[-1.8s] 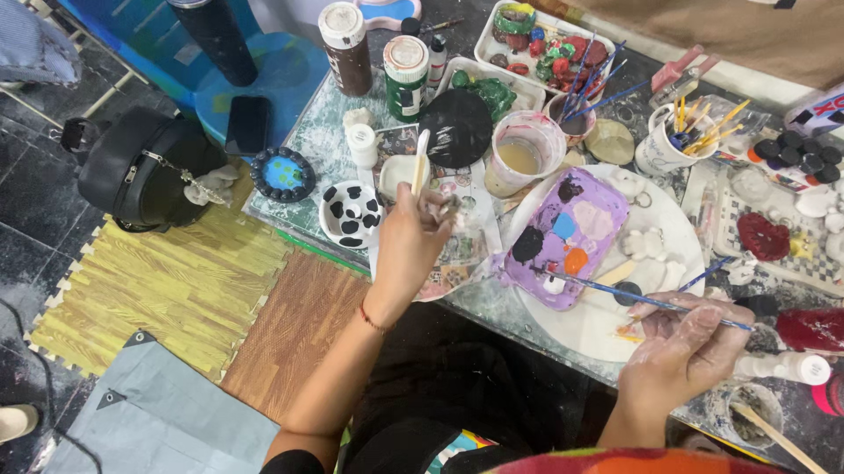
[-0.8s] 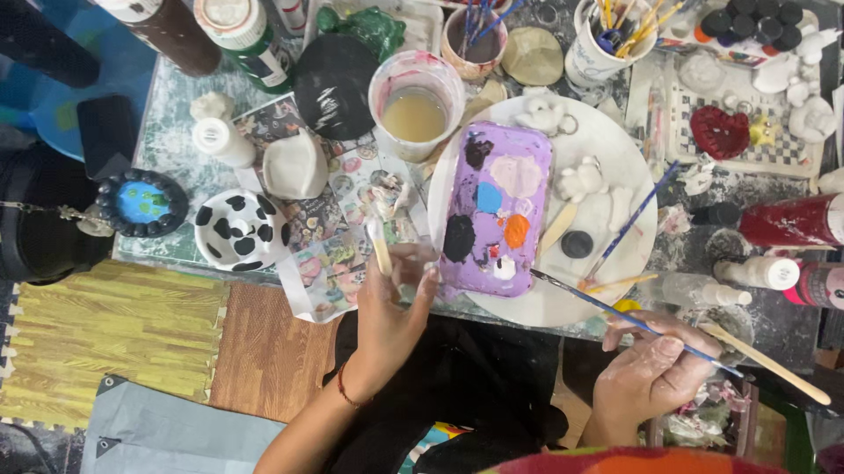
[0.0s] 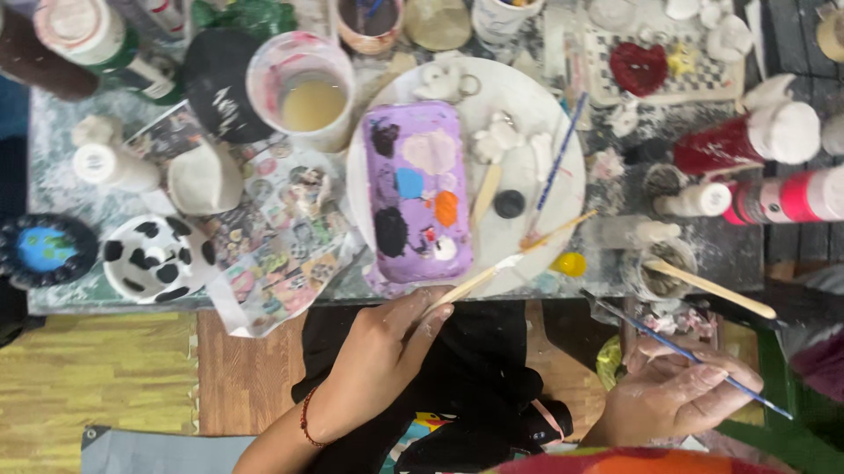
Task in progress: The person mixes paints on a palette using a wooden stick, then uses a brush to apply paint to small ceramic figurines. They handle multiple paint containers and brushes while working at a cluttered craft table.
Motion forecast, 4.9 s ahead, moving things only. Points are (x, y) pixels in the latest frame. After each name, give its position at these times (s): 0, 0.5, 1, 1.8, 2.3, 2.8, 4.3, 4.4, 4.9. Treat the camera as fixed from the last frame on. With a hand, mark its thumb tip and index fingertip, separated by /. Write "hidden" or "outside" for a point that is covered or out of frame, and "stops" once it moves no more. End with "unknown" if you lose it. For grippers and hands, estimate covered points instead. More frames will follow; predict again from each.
wooden stick with white clay tip: (475, 280) (544, 287) (575, 292) (592, 305) (563, 307) (545, 316) (385, 287) stops
thin blue paintbrush: (691, 357) (645, 318) (674, 331) (691, 407) (660, 411) (666, 401) (560, 299) stops
small yellow paint pot: (568, 265) (568, 265) (568, 265) (596, 310) (591, 329) (582, 342) (438, 290) stops
left hand: (445, 317)/(445, 299) (509, 330)/(519, 318) (552, 327)/(539, 296) (574, 327)/(574, 293) (571, 348)/(567, 298) (559, 353)/(569, 308) (446, 305)/(425, 267) (446, 302)/(419, 265) (443, 301)/(415, 271)
right hand: (720, 368)/(705, 359) (655, 326)/(649, 312) (672, 330)/(664, 318) (720, 414)/(709, 397) (693, 444)/(690, 417) (683, 411)/(682, 390) (560, 304)/(565, 292) (559, 305)/(564, 293) (562, 298)/(566, 291)

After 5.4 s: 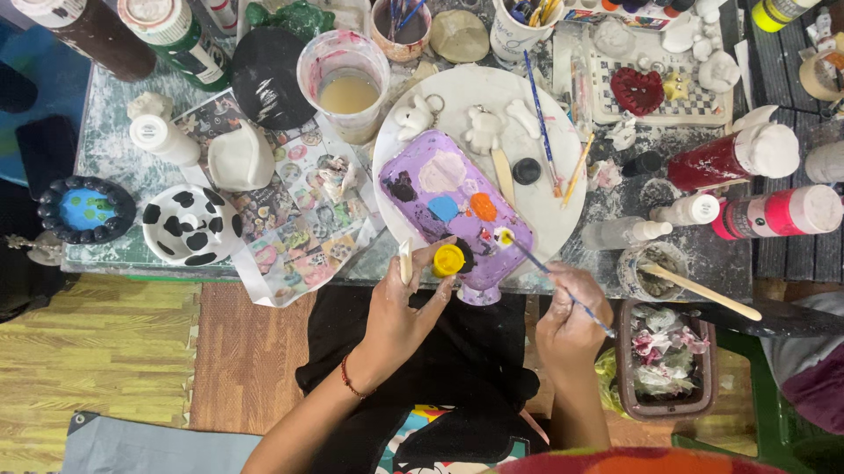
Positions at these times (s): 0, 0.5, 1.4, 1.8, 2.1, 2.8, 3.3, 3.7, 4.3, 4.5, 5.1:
left hand: (452, 283)/(436, 246) (448, 282)/(435, 246) (443, 280)/(430, 243) (445, 277)/(426, 246) (443, 278)/(428, 244) (443, 282)/(431, 246) (439, 277)/(415, 250) stops

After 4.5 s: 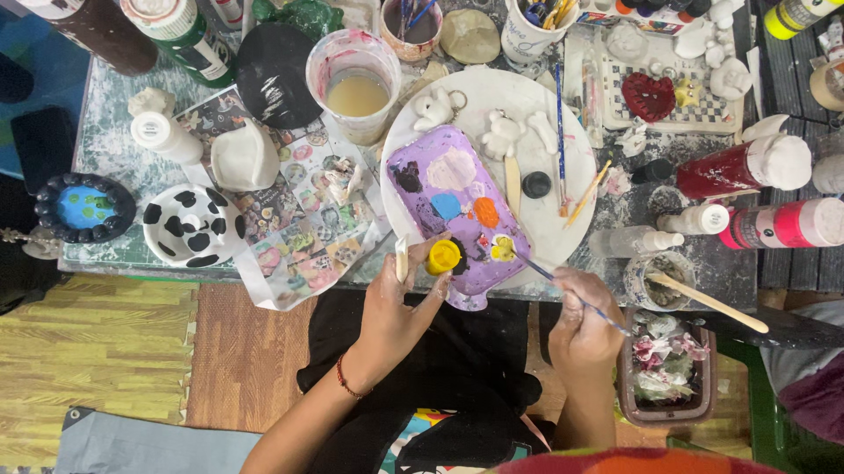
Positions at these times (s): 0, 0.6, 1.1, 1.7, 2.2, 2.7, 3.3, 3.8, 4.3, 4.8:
wooden stick with white clay tip: (401, 259) (404, 262) (404, 263) (403, 262) (404, 261) (403, 262) (400, 265) (395, 269) (333, 257) (351, 252)
thin blue paintbrush: (570, 292) (560, 294) (565, 293) (560, 292) (569, 291) (575, 294) (568, 302) (567, 307) stops
small yellow paint pot: (443, 255) (445, 258) (445, 259) (444, 258) (445, 256) (444, 257) (441, 258) (439, 261) (383, 250) (387, 251)
left hand: (447, 280)/(429, 245) (449, 280)/(427, 250) (448, 279)/(426, 251) (448, 281)/(426, 255) (449, 280)/(425, 252) (448, 279)/(427, 247) (446, 281)/(429, 247) (445, 282)/(430, 243) (389, 269)/(369, 240) (393, 270)/(377, 240)
right hand: (566, 290)/(565, 282) (560, 289)/(560, 283) (563, 287)/(561, 281) (558, 288)/(556, 282) (570, 288)/(569, 279) (576, 289)/(572, 282) (566, 295)/(563, 288) (559, 299)/(560, 291) (560, 300)/(559, 291) (556, 309)/(562, 295)

